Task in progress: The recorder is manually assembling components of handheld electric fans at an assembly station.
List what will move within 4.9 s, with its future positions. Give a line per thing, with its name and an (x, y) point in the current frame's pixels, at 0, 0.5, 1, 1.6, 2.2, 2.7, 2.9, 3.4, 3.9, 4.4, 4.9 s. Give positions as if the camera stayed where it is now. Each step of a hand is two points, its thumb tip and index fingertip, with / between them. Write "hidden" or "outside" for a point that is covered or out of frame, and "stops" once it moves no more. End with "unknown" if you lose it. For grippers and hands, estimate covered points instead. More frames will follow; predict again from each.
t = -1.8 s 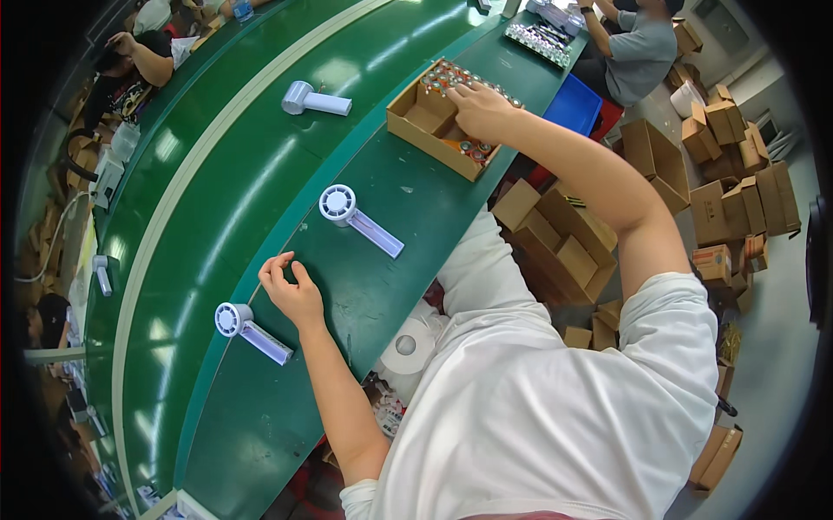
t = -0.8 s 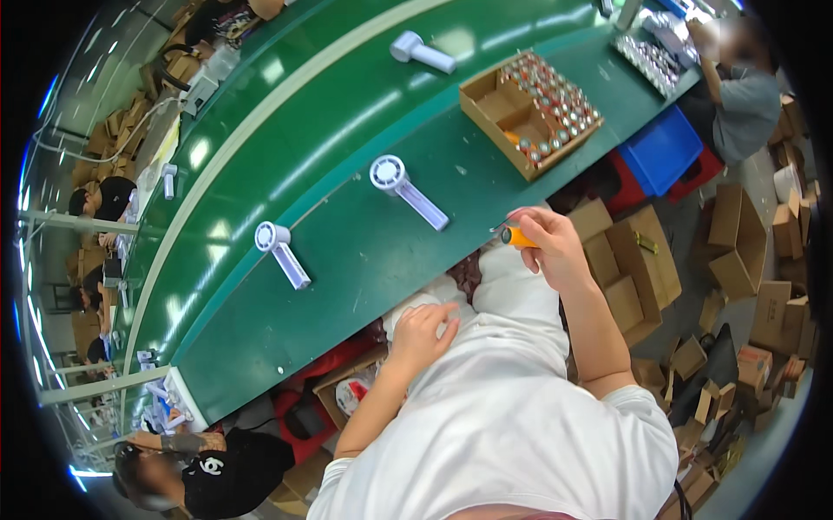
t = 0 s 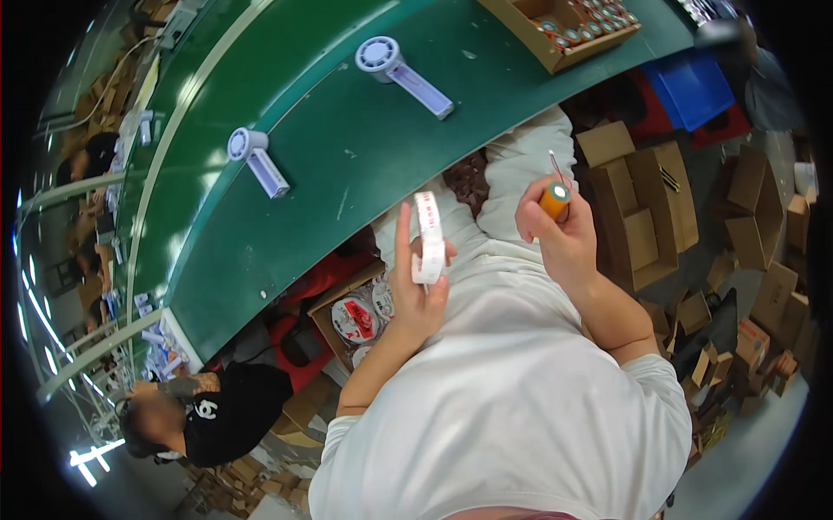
orange battery with wire: (553, 203) (449, 289) (421, 255) (474, 177) (573, 78) (445, 148) (446, 151) (445, 158) (392, 101) (383, 106) (376, 108)
lavender handheld fan body: (404, 75) (404, 75) (404, 75) (404, 75) (404, 75) (404, 75) (411, 82) (413, 83) (410, 96) (393, 95) (376, 87)
white foam tape roll: (427, 238) (402, 223) (401, 220) (441, 234) (422, 254) (425, 232) stops
left hand: (443, 275)/(402, 208) (432, 247)/(367, 194) (456, 249)/(393, 196) (487, 272)/(457, 212) (455, 285)/(442, 247) (401, 142)/(404, 128) (404, 90)/(413, 80) (414, 57)/(406, 45) (401, 59)/(409, 49) stops
right hand: (526, 207)/(522, 198) (461, 273)/(473, 268) (468, 248)/(470, 207) (499, 172)/(510, 146) (578, 86)/(576, 72) (463, 142)/(450, 111) (462, 146)/(450, 114) (469, 156)/(458, 123) (447, 113)/(440, 74) (444, 106)/(436, 68) (439, 126)/(430, 96)

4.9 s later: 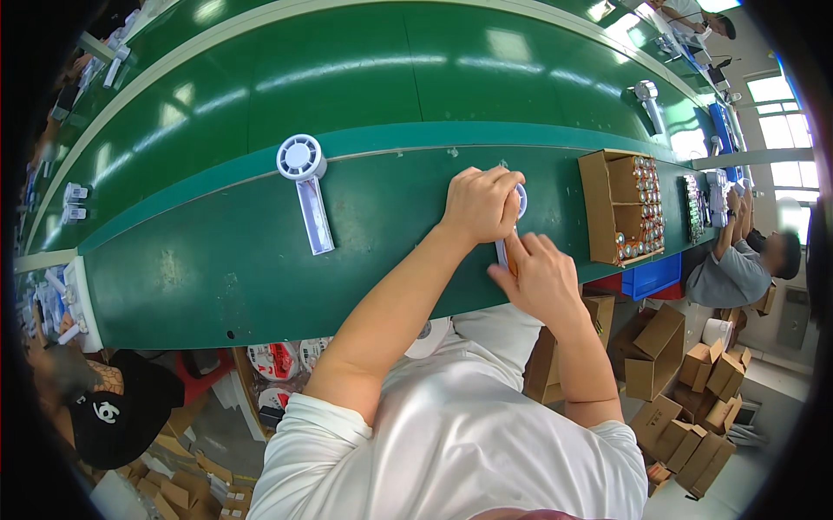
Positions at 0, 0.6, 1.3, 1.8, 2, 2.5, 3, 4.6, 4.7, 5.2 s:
orange battery with wire: (512, 257) (591, 85) (737, 311) stops
lavender handheld fan body: (508, 226) (577, 65) (742, 309) stops
lavender handheld fan body: (307, 190) (307, 190) (301, 185) (457, 191) (484, 200) stops
white foam tape roll: (424, 331) (424, 331) (424, 331) (424, 331) (424, 331) (412, 318) (409, 320) (494, 344) (479, 345) (466, 375)
orange battery with wire: hidden hidden hidden hidden hidden (610, 231) (641, 221) (512, 388) (507, 383) (503, 384)
left hand: (512, 192)/(519, 182) (494, 171)/(496, 142) (310, 198)/(272, 182) (448, 225)/(423, 187) (457, 331)/(458, 303) (440, 349)/(432, 319) (434, 347)/(432, 310) (502, 369)/(505, 310) (493, 379)/(491, 313) (451, 414)/(468, 334)
right hand: (502, 264)/(509, 234) (521, 109)/(549, 90) (590, 313)/(592, 310) (581, 304)/(583, 302) (593, 308)/(596, 304) (610, 231)/(614, 220) (664, 215)/(653, 196) (483, 390)/(544, 325) (485, 394)/(536, 319) (492, 399)/(499, 372)

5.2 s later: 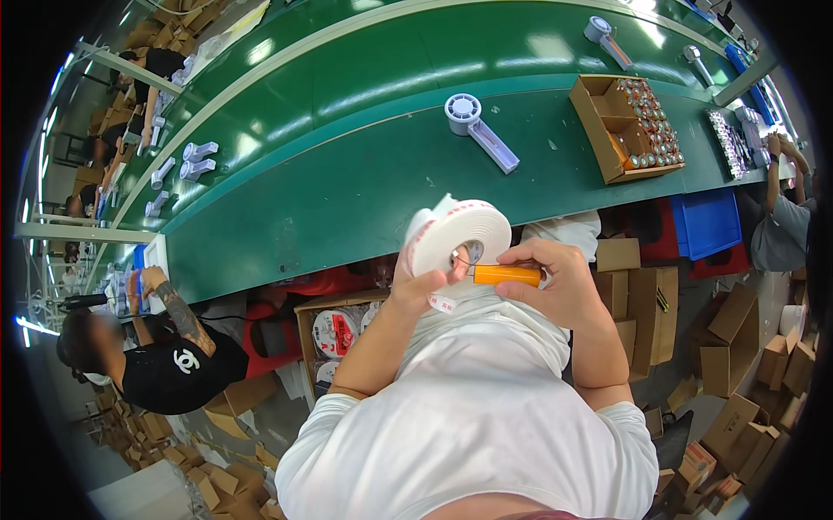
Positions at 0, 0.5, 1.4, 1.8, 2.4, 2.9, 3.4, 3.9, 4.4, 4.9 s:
lavender handheld fan body: (479, 131) (479, 131) (479, 131) (479, 131) (479, 131) (479, 131) (479, 131) (484, 135) (473, 131) (473, 115)
white foam tape roll: (459, 247) (458, 245) (458, 226) (444, 219) (449, 223) (459, 249) (438, 280) stops
orange battery with wire: (509, 274) (517, 273) (521, 252) (519, 237) (555, 216) (604, 175) (513, 187) (524, 195) (522, 193) (534, 190)
left hand: (442, 278)/(458, 209) (467, 286)/(460, 212) (496, 286)/(452, 203) (472, 246)/(441, 189) (487, 266)/(468, 204) (488, 290)/(483, 236) (470, 254)/(469, 231) (490, 146)/(484, 141) (477, 112)/(465, 97) (474, 107)/(446, 85)
right hand: (500, 292)/(502, 260) (507, 284)/(509, 254) (487, 251)/(495, 251) (508, 253)/(507, 234) (542, 223)/(552, 194) (605, 176)/(605, 171) (515, 194)/(505, 169) (524, 197)/(514, 173) (523, 193)/(512, 169) (536, 185)/(527, 167)

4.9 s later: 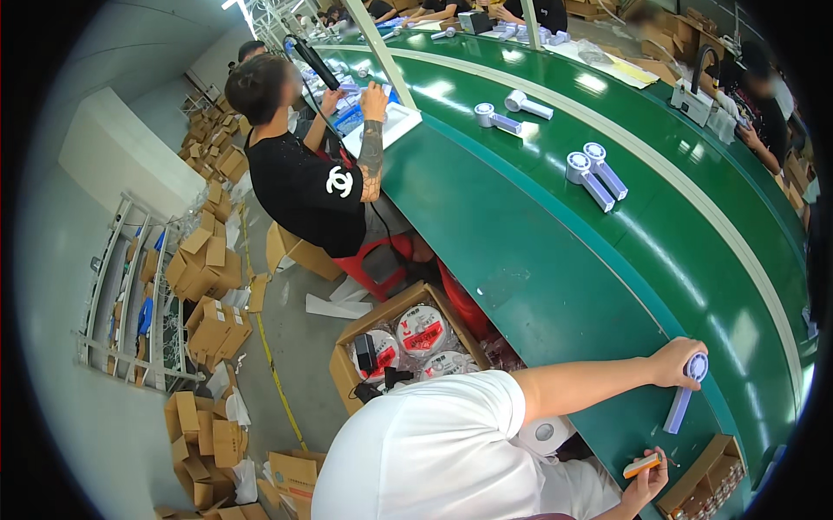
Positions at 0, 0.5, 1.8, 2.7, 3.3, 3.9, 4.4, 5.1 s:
lavender handheld fan body: (686, 390) (667, 392) (660, 365) (648, 361) (657, 330) (674, 353) (739, 297) (739, 297)
orange battery with wire: (642, 464) (642, 457) (659, 374) (636, 380) (652, 349) (664, 376) (749, 309) (749, 309)
lavender handheld fan body: (588, 181) (588, 181) (588, 181) (588, 181) (588, 181) (588, 181) (588, 181) (644, 243)
lavender handheld fan body: (604, 170) (604, 170) (604, 170) (604, 170) (604, 170) (604, 170) (604, 170) (671, 249)
left hand: (692, 385)/(701, 349) (689, 366)/(689, 361) (679, 355)/(676, 351) (669, 358)/(669, 354) (676, 330)/(679, 308) (673, 337)/(684, 300) (684, 237)/(677, 200) (664, 283)/(660, 275)
right hand: (646, 466)/(657, 446) (642, 468)/(654, 445) (642, 389)/(654, 384) (641, 387)/(646, 389) (627, 403)/(646, 382) (657, 404)/(658, 401) (650, 393)/(649, 394) (649, 390)/(649, 390)

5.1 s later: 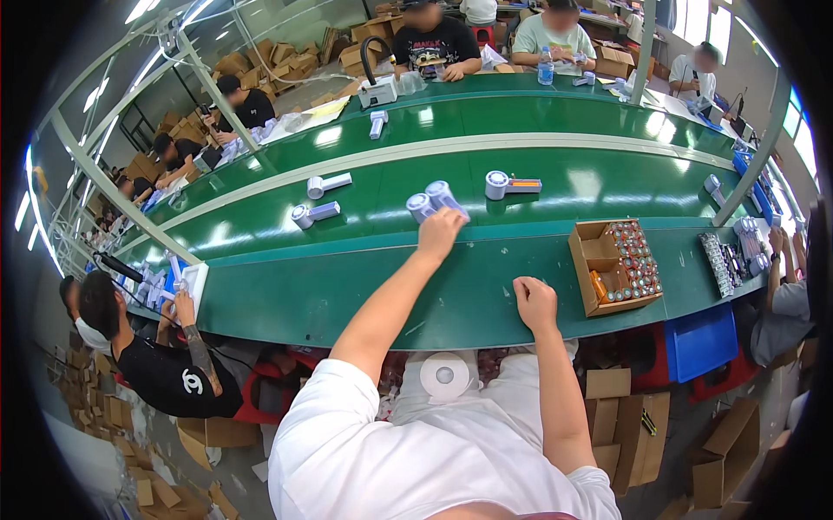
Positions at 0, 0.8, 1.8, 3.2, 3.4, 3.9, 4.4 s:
white foam tape roll: (444, 376) (444, 376) (444, 376) (444, 376) (441, 370) (441, 374) (467, 389)
lavender handheld fan body: (427, 213) (484, 273) stops
lavender handheld fan body: (445, 200) (504, 267) stops
lavender handheld fan body: (314, 213) (314, 213) (339, 199) (321, 284) stops
lavender handheld fan body: (327, 185) (327, 185) (356, 188) (350, 262) stops
orange battery with wire: hidden hidden hidden hidden hidden (619, 257) (572, 318)
left hand: (464, 222)/(459, 220) (367, 207)/(355, 193) (377, 216)/(365, 209) (419, 367)/(420, 350) (458, 386)/(457, 359) (460, 400)/(462, 365) (462, 396)/(465, 362)
right hand: (517, 281)/(519, 282) (523, 296)/(531, 282) (525, 290)/(531, 285) (597, 269)/(597, 268) (602, 270)/(605, 270) (618, 256)/(624, 248) (584, 315)/(583, 301)

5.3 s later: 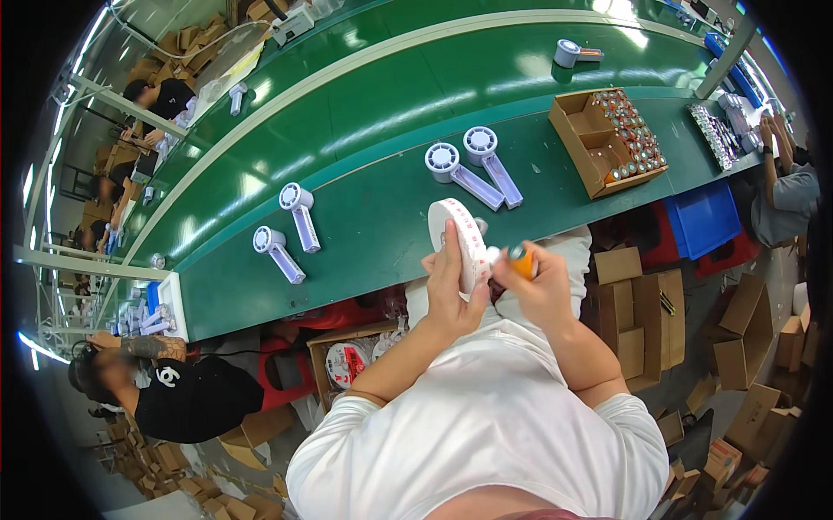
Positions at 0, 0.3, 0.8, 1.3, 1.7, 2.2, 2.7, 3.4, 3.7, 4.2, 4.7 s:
white foam tape roll: (458, 244) (460, 242) (408, 238) (451, 234) (456, 237) (477, 264) (458, 300) (446, 305) stops
lavender handheld fan body: (462, 175) (462, 175) (462, 175) (462, 175) (462, 175) (462, 175) (462, 175) (465, 176) (469, 177) (469, 188) (471, 192)
orange battery with wire: (522, 263) (500, 308) (539, 261) (511, 266) (506, 265) (543, 240) (564, 173) (547, 182) (548, 187) (541, 199) (489, 196)
left hand: (488, 278)/(439, 220) (460, 256)/(443, 213) (401, 243)/(395, 209) (481, 267)/(445, 207) (486, 277)/(462, 217) (509, 302)/(511, 256) (478, 330)/(478, 297) (465, 192)/(466, 184) (470, 185)/(469, 174) (449, 158)/(458, 156) (462, 162)/(469, 161)
right hand: (494, 266)/(501, 261) (472, 301)/(481, 298) (525, 260)/(532, 244) (500, 279)/(509, 244) (498, 275)/(509, 240) (535, 244)/(550, 229) (572, 170)/(563, 159) (548, 179)/(543, 166) (549, 183)/(546, 168) (538, 200)/(546, 171) (488, 208)/(481, 181)

